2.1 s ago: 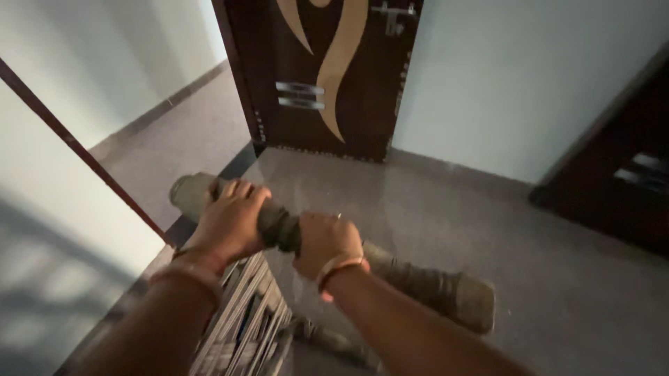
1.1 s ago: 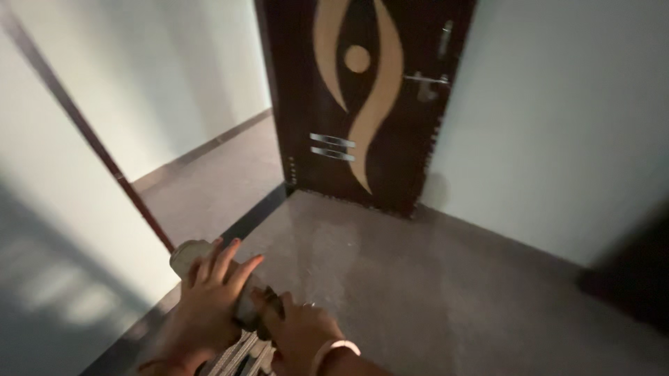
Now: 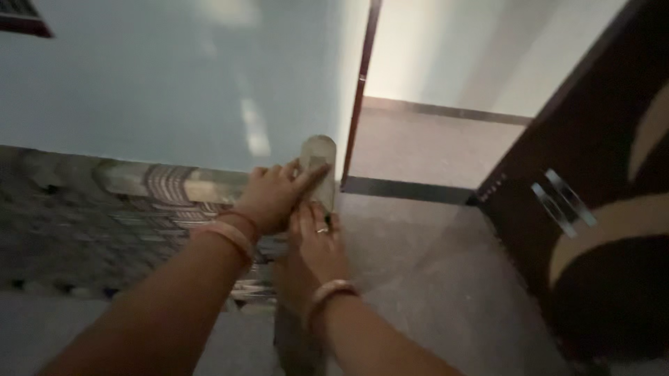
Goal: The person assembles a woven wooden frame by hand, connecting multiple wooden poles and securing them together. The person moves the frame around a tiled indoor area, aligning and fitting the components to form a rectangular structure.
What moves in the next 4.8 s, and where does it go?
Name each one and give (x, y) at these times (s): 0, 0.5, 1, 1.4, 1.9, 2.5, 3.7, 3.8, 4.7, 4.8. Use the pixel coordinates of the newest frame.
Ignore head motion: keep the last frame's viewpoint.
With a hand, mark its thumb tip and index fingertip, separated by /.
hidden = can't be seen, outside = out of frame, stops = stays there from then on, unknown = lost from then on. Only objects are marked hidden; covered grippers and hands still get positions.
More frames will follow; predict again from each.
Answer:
woven wooden cot frame: (115, 225) (144, 212) (212, 207) (225, 198) (228, 180) (217, 189) (271, 185) (281, 183) (233, 209) (231, 207)
left hand: (297, 208)/(330, 163) (278, 217)/(293, 160) (316, 220)/(310, 244) (330, 244)/(302, 235) (309, 238)/(293, 231) (322, 247)/(292, 233) (327, 246)/(297, 230) (327, 245)/(300, 229) (316, 256)/(288, 240) (317, 255)/(288, 240)
right hand: (285, 255)/(300, 204) (324, 221)/(303, 204) (313, 195)/(294, 182) (319, 192)/(293, 172) (299, 171)/(291, 169) (303, 169)/(292, 172) (316, 169)/(301, 169) (316, 166)/(302, 168) (309, 169)/(293, 171) (309, 168)/(293, 171)

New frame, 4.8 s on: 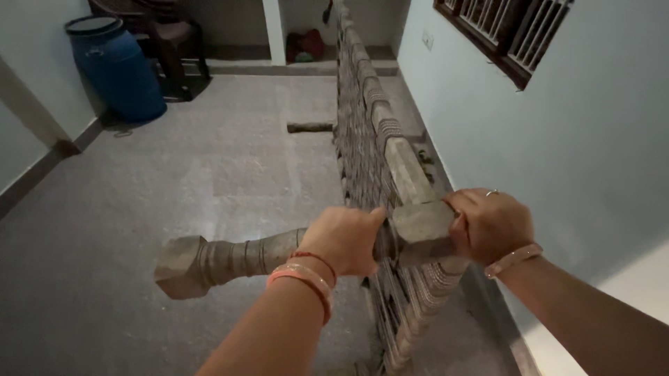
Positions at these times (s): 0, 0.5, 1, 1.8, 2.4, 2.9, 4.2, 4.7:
woven wooden cot frame: (368, 157) (381, 144) (362, 135) (409, 127) (407, 119) (415, 123) (396, 122) (350, 134)
left hand: (368, 261)/(371, 225) (370, 258)/(372, 226) (367, 258)/(369, 229) (374, 258)/(374, 229) (370, 272)/(362, 248) (385, 268)/(370, 255) (384, 275)/(359, 255) (377, 261)/(363, 243)
right hand: (463, 211)/(450, 200) (457, 215)/(449, 199) (447, 214)/(451, 207) (405, 230)/(406, 209) (387, 250)/(367, 238) (409, 252)/(387, 241) (397, 276)/(374, 263) (390, 264)/(384, 237)

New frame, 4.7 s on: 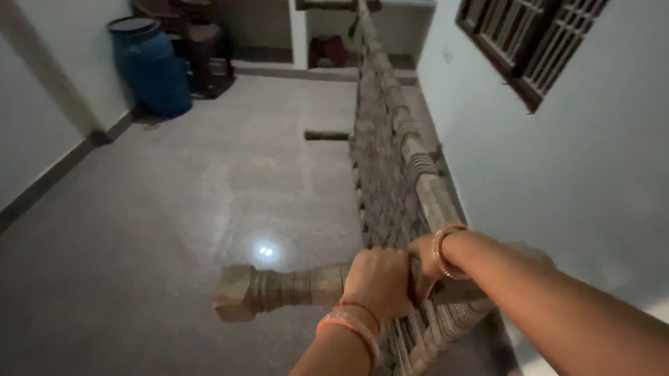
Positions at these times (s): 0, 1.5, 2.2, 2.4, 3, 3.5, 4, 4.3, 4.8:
woven wooden cot frame: (392, 178) (291, 138) (290, 134) (292, 136) (297, 141) (308, 127) (330, 111) (346, 106) (395, 129)
left hand: (412, 301)/(399, 281) (294, 304)/(298, 288) (287, 309)/(298, 293) (290, 303)/(301, 290) (288, 305)/(292, 291) (263, 310)/(296, 300) (325, 227)/(345, 223) (389, 153)/(411, 140) (415, 171)/(435, 174)
right hand: (425, 305)/(416, 273) (279, 322)/(303, 272) (306, 312)/(319, 279) (313, 325)/(329, 281) (293, 312)/(310, 277) (304, 315)/(325, 285) (354, 249)/(375, 237) (392, 181)/(431, 160) (420, 184)/(439, 187)

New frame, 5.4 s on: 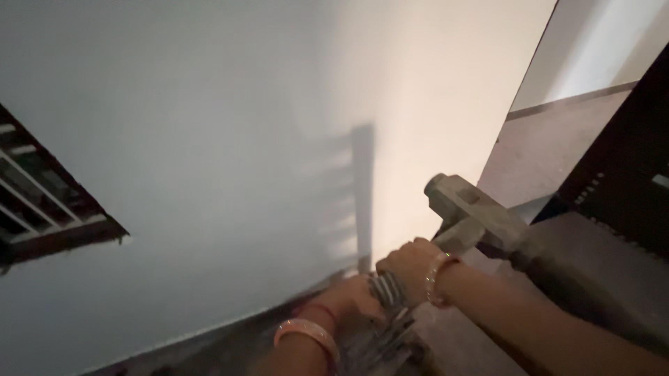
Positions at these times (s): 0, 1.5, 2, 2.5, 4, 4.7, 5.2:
woven wooden cot frame: (392, 329) (418, 270) (419, 262) (409, 261) (97, 367) outside outside
left hand: (381, 318)/(377, 303) (385, 311)/(396, 310) unknown
right hand: (401, 297)/(390, 273) (406, 294)/(388, 281) (405, 289)/(391, 275) (399, 277)/(387, 273) (131, 318)/(121, 304) outside outside

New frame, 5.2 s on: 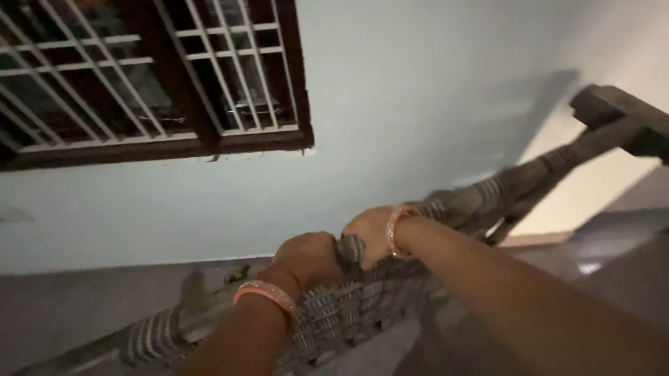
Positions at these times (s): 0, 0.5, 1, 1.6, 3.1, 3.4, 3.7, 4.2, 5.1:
woven wooden cot frame: (329, 303) (351, 281) (378, 258) (382, 241) outside outside outside outside outside
left hand: (332, 283)/(328, 268) (335, 284)/(334, 266) (352, 291)/(363, 286) (337, 267)/(339, 267) outside outside outside outside outside
right hand: (369, 271)/(355, 251) (376, 266)/(371, 256) (359, 274)/(353, 257) (356, 267)/(360, 253) outside outside outside outside outside

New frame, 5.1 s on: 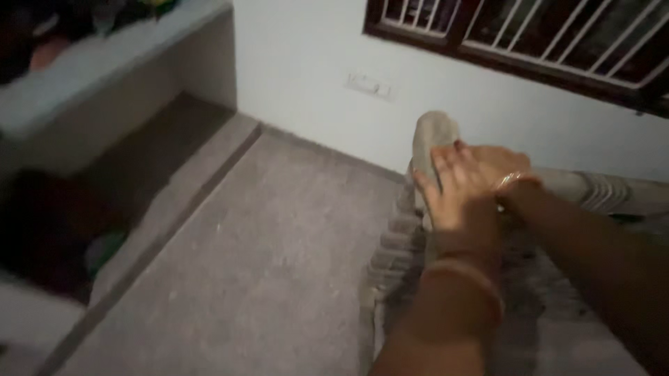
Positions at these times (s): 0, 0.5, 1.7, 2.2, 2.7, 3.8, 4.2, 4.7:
woven wooden cot frame: (559, 266) (604, 236) (580, 193) (613, 174) (582, 179) (563, 128) (551, 95) (515, 76)
left hand: (480, 179)/(459, 142) (473, 209)/(458, 152) (451, 172)/(449, 171) (456, 206)/(456, 211) (456, 222)/(456, 232) (458, 169)/(454, 183) (436, 127)/(439, 133) (436, 95)/(433, 110)
right hand: (446, 165)/(453, 147) (458, 179)/(468, 183) (453, 183)/(457, 194) (452, 177)/(454, 187) (485, 202)/(465, 248) (475, 160)/(481, 196) (462, 97)/(438, 136) (451, 78)/(425, 118)

